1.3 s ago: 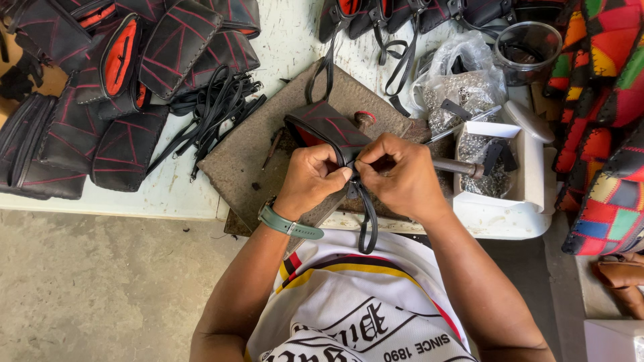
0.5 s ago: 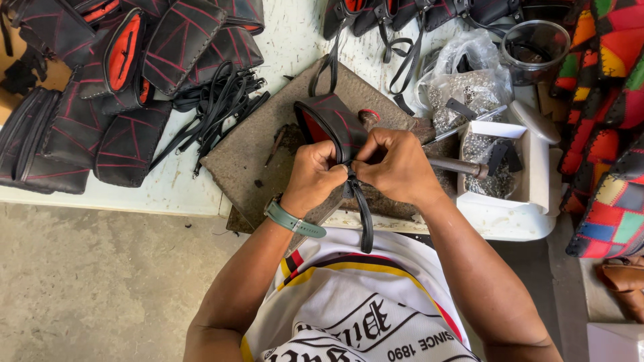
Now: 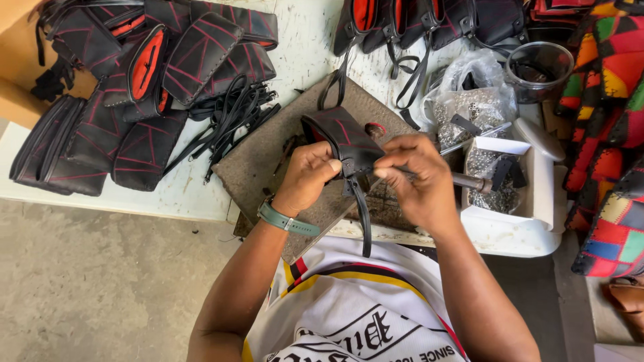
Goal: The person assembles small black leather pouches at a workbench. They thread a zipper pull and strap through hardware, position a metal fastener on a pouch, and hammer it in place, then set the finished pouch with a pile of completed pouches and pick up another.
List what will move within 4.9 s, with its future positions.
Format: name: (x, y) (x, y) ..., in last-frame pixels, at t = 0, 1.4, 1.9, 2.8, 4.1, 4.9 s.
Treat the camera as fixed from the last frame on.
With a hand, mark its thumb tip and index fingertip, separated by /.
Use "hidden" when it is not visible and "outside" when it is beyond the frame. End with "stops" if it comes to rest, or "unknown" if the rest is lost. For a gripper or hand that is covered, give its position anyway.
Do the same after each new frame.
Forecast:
black leather pouch with wrist strap: (342, 139) (333, 133) (353, 160) (347, 179) (362, 142) (360, 146)
left hand: (340, 163)/(347, 162) (373, 190)/(369, 185) (387, 198)/(383, 198) (346, 171)/(352, 173) (355, 143)/(354, 141) (350, 150)/(356, 150)
right hand: (376, 173)/(379, 164) (382, 192)/(391, 169) (389, 195)/(391, 172) (347, 245)/(358, 200) (375, 123)/(381, 110) (373, 157)/(373, 146)

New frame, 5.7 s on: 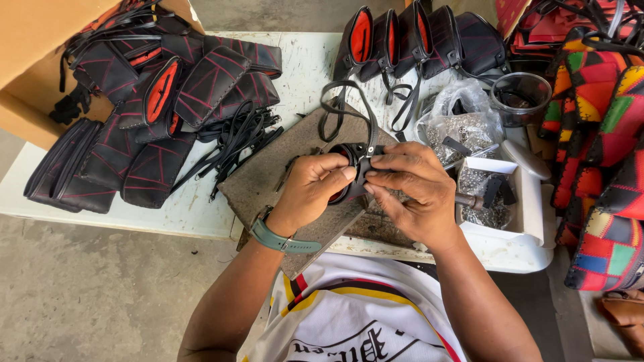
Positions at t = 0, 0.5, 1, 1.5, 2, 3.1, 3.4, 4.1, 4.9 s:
left hand: (352, 172)/(355, 178) (352, 183)/(350, 186) (351, 169)/(357, 174) (363, 186)/(361, 183) (362, 186)/(361, 186) (362, 170)/(362, 176) (365, 169)/(369, 174) (350, 180)/(347, 182) (347, 184)/(341, 189)
right hand: (366, 189)/(369, 176) (368, 187)/(373, 175) (382, 185)/(391, 161) (370, 186)/(375, 175) (372, 192)/(378, 177) (380, 177)/(398, 166) (380, 185)/(382, 177) (368, 188)/(372, 170) (361, 185)/(368, 170)

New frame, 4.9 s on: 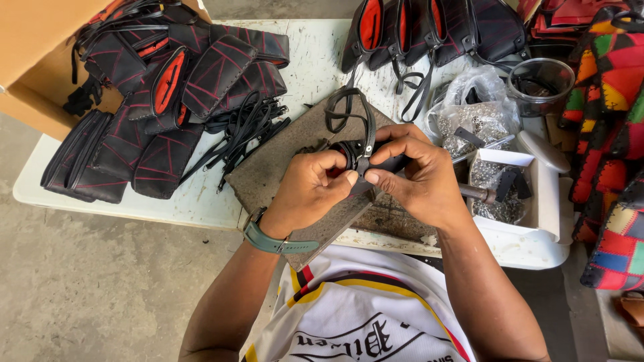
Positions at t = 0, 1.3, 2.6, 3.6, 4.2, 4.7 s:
black leather pouch with wrist strap: (364, 161) (371, 160) (374, 162) (352, 155) (349, 148) (370, 165)
left hand: (353, 177)/(347, 182) (356, 171)/(351, 171) (361, 175)/(360, 173) (337, 158)/(338, 157) (331, 143)/(338, 140) (354, 176)/(354, 174)
right hand: (368, 177)/(375, 162) (369, 176)/(377, 161) (377, 173)/(385, 157) (495, 167)/(505, 163) (512, 191)/(511, 197) (510, 190)/(508, 185)

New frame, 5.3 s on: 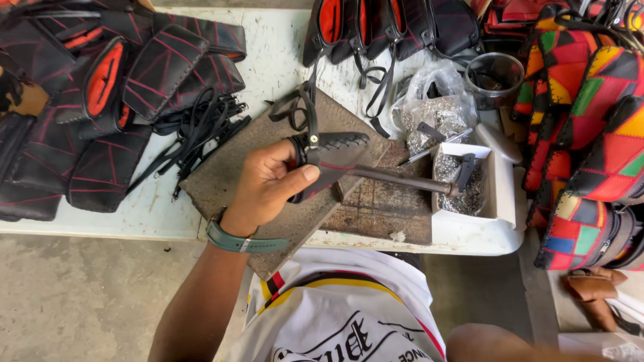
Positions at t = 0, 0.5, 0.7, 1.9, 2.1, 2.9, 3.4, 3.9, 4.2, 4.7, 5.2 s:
black leather pouch with wrist strap: (327, 159) (321, 156) (336, 159) (351, 158) (351, 160) (358, 183) (355, 220) (284, 303) (290, 303) (288, 294) (266, 286)
worn gray-brown punching board: (282, 206) (282, 206) (282, 206) (282, 206) (282, 206) (282, 206) (282, 206) (282, 206) (289, 168) (303, 147) (310, 149)
steel rivet setter punch: hidden hidden hidden hidden hidden (259, 157) (259, 157) (259, 157) (259, 157) (259, 157) (268, 137)
left hand: (312, 171)/(312, 171) (311, 168)/(318, 161) (324, 177)/(327, 176) (353, 189)/(341, 187) (354, 190)/(341, 187) (381, 212)/(376, 204) (329, 219)/(322, 211) (301, 272)/(306, 268) (273, 200)/(244, 160) (282, 164)/(262, 126) (296, 134)/(289, 131)
right hand: outside outside (361, 212)/(362, 202) (362, 186)/(366, 179) (364, 189)/(368, 182) (379, 203)/(388, 167) (379, 273)/(394, 219) (320, 346)/(321, 307) (322, 345)/(324, 306) (317, 331)/(326, 297) (289, 316)/(295, 290)

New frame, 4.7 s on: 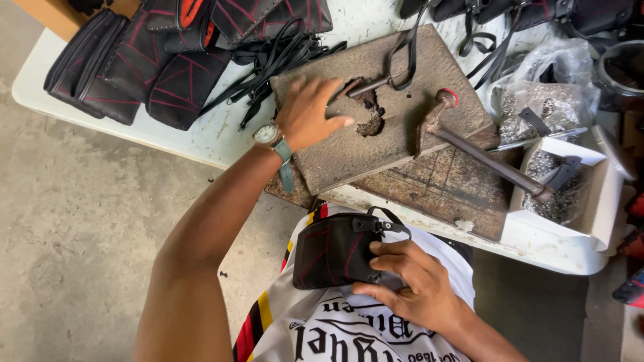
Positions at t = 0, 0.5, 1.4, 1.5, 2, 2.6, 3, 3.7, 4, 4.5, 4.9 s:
black leather pouch with wrist strap: (337, 251) (317, 238) (317, 238) (317, 237) (310, 249) (304, 226) (305, 225) (308, 225) (315, 226) (323, 226) (322, 227)
metal hammer with red-rimmed head: (473, 151) (473, 151) (473, 151) (473, 151) (473, 151) (473, 151) (473, 151) (473, 151) (473, 151) (466, 141) (416, 160)
steel rivet setter punch: (368, 86) (370, 83) (265, 97) (273, 106) (271, 133) (264, 125) (229, 193) (256, 206) (281, 219) (283, 234) (278, 242)
left hand: (351, 121)/(341, 76) (372, 92)/(365, 88) (270, 99)/(271, 105) (276, 112)/(276, 116) (275, 135)/(280, 141) (283, 135)/(274, 135) (286, 188)/(287, 179) (304, 205)/(303, 196) (312, 214)/(311, 204) (314, 214)/(311, 203) (314, 214)/(314, 198)
right hand: (358, 294)/(376, 265) (333, 272)/(345, 249) (332, 272)/(345, 250) (332, 269)/(345, 247) (332, 277)/(344, 254) (331, 251)/(330, 238) (334, 250)/(332, 234) (330, 249)/(334, 233) (331, 255)/(331, 236) (455, 143)/(461, 116) (402, 164)/(403, 157)

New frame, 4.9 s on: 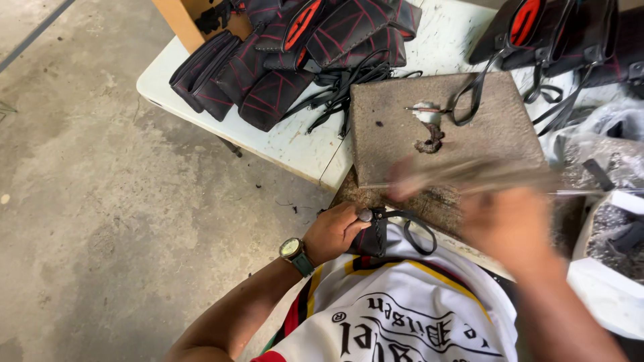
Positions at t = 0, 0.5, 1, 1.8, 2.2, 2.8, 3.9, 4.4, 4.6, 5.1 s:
metal hammer with red-rimmed head: (483, 179) (490, 178) (497, 176) (493, 179) (493, 179) (493, 179) (493, 179) (496, 183) (607, 146) (605, 190)
steel rivet setter punch: (364, 216) (369, 213) (362, 217) (424, 163) (371, 218) (353, 212) (364, 211) (368, 221) (372, 219) (374, 214)
left hand: (364, 224)/(366, 210) (369, 222)/(361, 218) (365, 226)/(361, 219) (364, 240)/(372, 225) (368, 224)/(370, 208) (359, 216)/(359, 208) (368, 221)/(369, 211) (368, 232)/(371, 220) (371, 230)/(371, 217) (372, 226)/(372, 214)
right hand: (461, 188)/(463, 182) (603, 208)/(612, 185) (500, 191)/(499, 165) (411, 174)/(420, 170) (339, 247)/(343, 211) (376, 262)/(381, 235) (367, 264)/(365, 235) (495, 191)/(507, 173) (568, 163)/(577, 158) (560, 217)/(571, 186)

